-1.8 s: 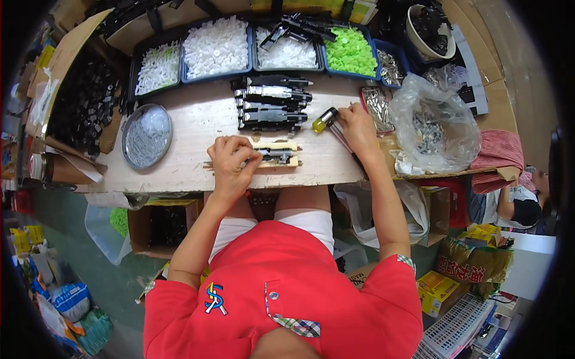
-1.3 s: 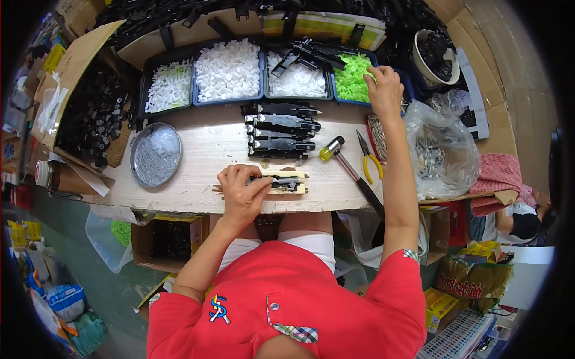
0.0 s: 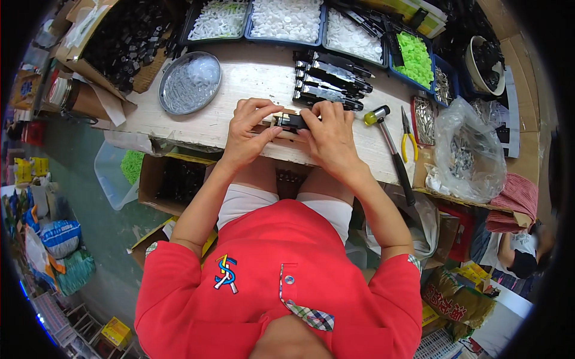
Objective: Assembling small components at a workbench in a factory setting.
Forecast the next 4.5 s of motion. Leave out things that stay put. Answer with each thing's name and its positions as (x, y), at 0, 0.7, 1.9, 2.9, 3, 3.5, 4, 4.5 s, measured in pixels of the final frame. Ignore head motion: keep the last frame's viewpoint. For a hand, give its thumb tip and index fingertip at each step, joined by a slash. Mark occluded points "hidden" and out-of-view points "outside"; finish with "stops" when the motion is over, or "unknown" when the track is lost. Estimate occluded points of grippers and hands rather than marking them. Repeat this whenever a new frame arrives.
yellow-faced mallet with black grip: (394, 153) (394, 153) (363, 149) (356, 133) (352, 122) (357, 138) (382, 157) (386, 164)
black plastic housing with fitted inner parts: (289, 123) (289, 123) (289, 123) (289, 123) (289, 123) (310, 132) (333, 77) (331, 77)
black plastic cover piece: (296, 121) (308, 127) (311, 130) (311, 130) (311, 130) (311, 130) (334, 75) (331, 75)
left hand: (279, 130)/(281, 109) (276, 132)/(295, 117) (287, 129)/(308, 131) (282, 131)/(296, 113) (297, 149)/(313, 134) (298, 150)/(313, 138) (315, 87)/(328, 82) (258, 78)/(260, 69)
right hand: (305, 132)/(303, 116) (365, 127)/(368, 114) (354, 149)/(356, 140) (332, 120)/(331, 113) (337, 112)/(332, 98) (336, 122)/(335, 112) (381, 143)/(379, 131) (399, 57)/(386, 42)

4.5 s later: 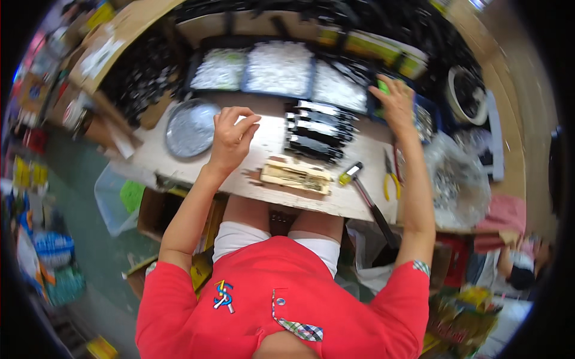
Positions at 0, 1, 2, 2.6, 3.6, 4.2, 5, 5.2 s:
open black plastic housing shell: hidden (307, 172) (290, 173) (296, 173) stops
small black plastic cap: hidden (171, 118) (266, 164) (278, 169) (275, 169) (275, 169) hidden hidden
small white plastic piece: hidden hidden hidden hidden hidden (184, 113) (293, 189) (294, 191)
left hand: (256, 128)/(258, 120) (175, 126)/(179, 111) (266, 170)/(270, 158) (278, 173)/(282, 162) (185, 105)/(177, 109) (179, 104)/(183, 103) (290, 190)/(297, 175) (293, 192)/(300, 175)
right hand: (385, 103)/(373, 90) (297, 190)/(298, 165) (311, 180)/(310, 173) (310, 185)/(310, 178) (416, 173)/(419, 170) (413, 170)/(412, 168) (317, 191)/(305, 186) (307, 193)/(304, 189)

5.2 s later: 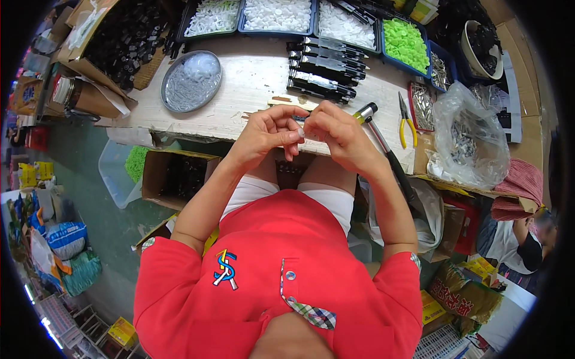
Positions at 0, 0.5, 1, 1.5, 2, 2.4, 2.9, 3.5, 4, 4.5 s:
small white plastic piece: (300, 132) (299, 133) (291, 123) (295, 113) (288, 112) hidden hidden hidden hidden hidden
small white plastic lever: hidden hidden hidden hidden hidden hidden hidden hidden (335, 107) (319, 120)
left hand: (299, 133)/(307, 114) (298, 134)/(304, 114) (290, 127)/(296, 111) (290, 117)/(296, 106) (286, 109)/(286, 100) (292, 112)/(287, 101) (328, 35)/(329, 31) (315, 17)/(316, 18) (331, 93)/(335, 89) (313, 122)/(315, 118)
right hand: (316, 134)/(312, 128) (313, 132)/(308, 126) (304, 120)/(300, 114) (300, 113)/(303, 110) (299, 111)/(299, 110) (358, 97)/(358, 93) (423, 119)/(424, 117) (425, 110)/(422, 107) (378, 99)/(373, 95) (330, 108)/(325, 108)

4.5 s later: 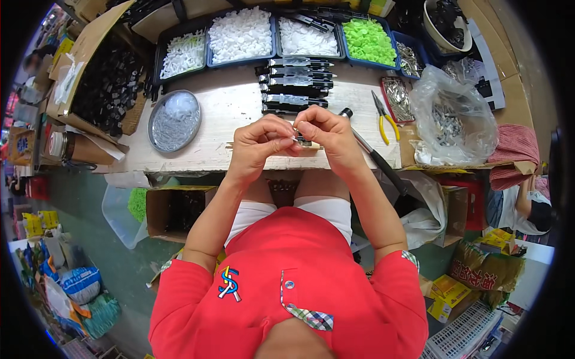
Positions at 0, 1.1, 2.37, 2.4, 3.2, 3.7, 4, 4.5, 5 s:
small white plastic lever: (295, 137) (275, 135) hidden hidden hidden hidden hidden hidden hidden
small green plastic piece: hidden hidden hidden hidden (301, 135) (268, 139) (258, 132) (257, 141) (267, 137)
left hand: (290, 141)/(291, 137) (275, 143)/(274, 128) (363, 44)/(361, 39) (364, 41)/(363, 36) (295, 137)/(295, 130) (260, 139)/(264, 133) (251, 133)/(256, 125) (251, 141)/(254, 133) (261, 138)/(265, 131)
right hand: (302, 125)/(298, 125) (286, 141)/(284, 136) (400, 104)/(399, 101) (401, 104)/(399, 101) (309, 127)/(308, 125) (309, 169)/(309, 164) (333, 149)/(332, 145) (390, 112)/(389, 106) (406, 99)/(403, 94)

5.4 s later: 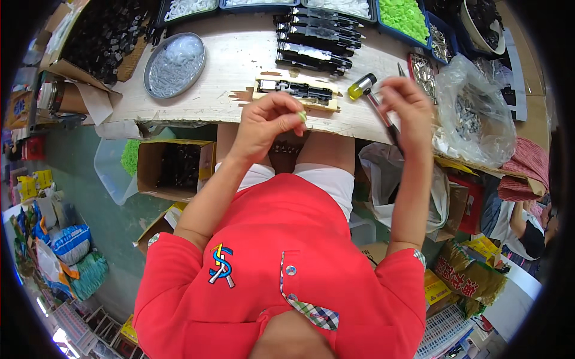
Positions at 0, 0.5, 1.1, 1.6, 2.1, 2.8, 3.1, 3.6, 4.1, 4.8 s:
small green plastic piece: (302, 116) (300, 125) (299, 119) (300, 100) (293, 87) hidden hidden hidden hidden hidden
thin metal wire spring: hidden (309, 117) (303, 114) (303, 101) hidden hidden hidden hidden hidden hidden
left hand: (295, 118)/(294, 110) (295, 127)/(294, 119) (292, 123)/(295, 116) (293, 107)/(295, 99) (288, 93)/(289, 89) (295, 97)/(293, 86) (296, 91)/(296, 85) (290, 88)/(289, 82) (290, 90)/(289, 83) (291, 93)/(290, 83)
right hand: (384, 90)/(380, 86) (315, 110)/(312, 110) (305, 112)/(302, 112) (311, 108)/(312, 102) (305, 89)/(307, 86) (337, 86)/(336, 80) (366, 97)/(365, 93) (369, 124)/(371, 119) (359, 120)/(360, 116) (356, 120)/(357, 115)

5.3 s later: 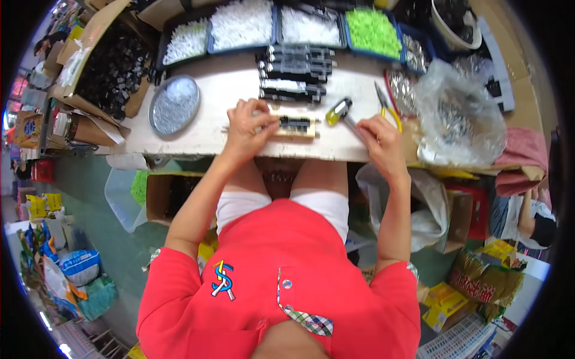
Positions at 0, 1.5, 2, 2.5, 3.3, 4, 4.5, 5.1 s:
white plastic plunger pin: hidden (176, 23) (165, 94) (185, 97) (229, 105) (256, 117) (301, 122) (287, 122)
small gray metal tube: hidden hidden hidden (431, 79) (276, 112) (269, 116) (314, 123) (300, 123)
left hand: (276, 127)/(276, 121) (175, 27)/(175, 23) (173, 96)/(172, 91) (181, 102)/(183, 99) (219, 107)/(222, 101) (249, 111)/(252, 108) (274, 126)/(273, 113) (279, 127)/(277, 117)
right hand: (363, 130)/(363, 127) (458, 109)/(457, 108) (459, 106)/(463, 108) (427, 83)/(429, 74) (286, 123)/(284, 111) (288, 123)/(281, 113) (321, 129)/(321, 121) (309, 127)/(309, 121)

